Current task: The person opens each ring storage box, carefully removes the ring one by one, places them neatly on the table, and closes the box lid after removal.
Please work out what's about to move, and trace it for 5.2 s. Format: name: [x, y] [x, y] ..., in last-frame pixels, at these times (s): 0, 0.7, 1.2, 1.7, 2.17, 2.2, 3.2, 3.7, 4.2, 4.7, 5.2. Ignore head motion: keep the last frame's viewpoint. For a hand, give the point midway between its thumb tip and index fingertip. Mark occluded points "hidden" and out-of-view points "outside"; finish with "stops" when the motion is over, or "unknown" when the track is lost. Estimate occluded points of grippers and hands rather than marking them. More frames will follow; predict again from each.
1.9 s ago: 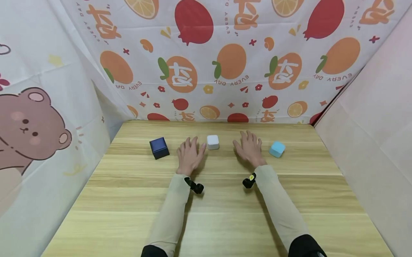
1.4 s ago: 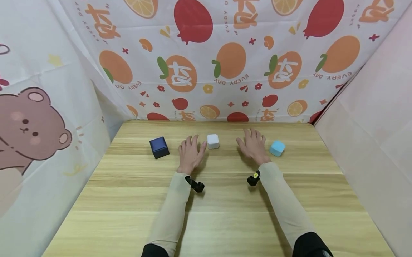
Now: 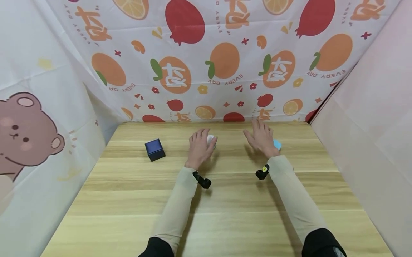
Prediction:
left hand: [202, 132] [214, 132] [222, 132] [228, 133] [238, 134] [239, 134] [251, 140] [253, 142] [258, 144] [258, 145] [260, 147]
right hand: [238, 123] [248, 121] [256, 121] [261, 122] [264, 125] [264, 126] [266, 135] [265, 138] [267, 141] [266, 144] [266, 145]

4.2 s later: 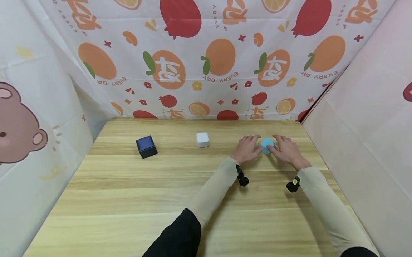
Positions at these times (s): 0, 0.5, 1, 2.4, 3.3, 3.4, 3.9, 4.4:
right hand: [260, 140] [260, 142] [260, 144] [258, 147] [255, 149] stops

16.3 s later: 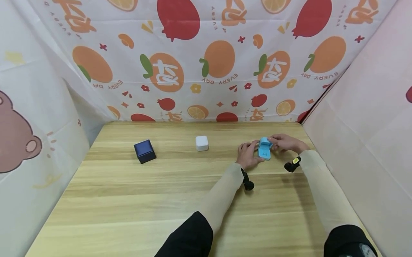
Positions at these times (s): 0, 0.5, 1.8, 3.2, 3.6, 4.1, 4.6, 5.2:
right hand: [258, 140] [262, 128] [260, 132] [262, 139] [262, 143] [260, 148] [258, 151] [257, 154]

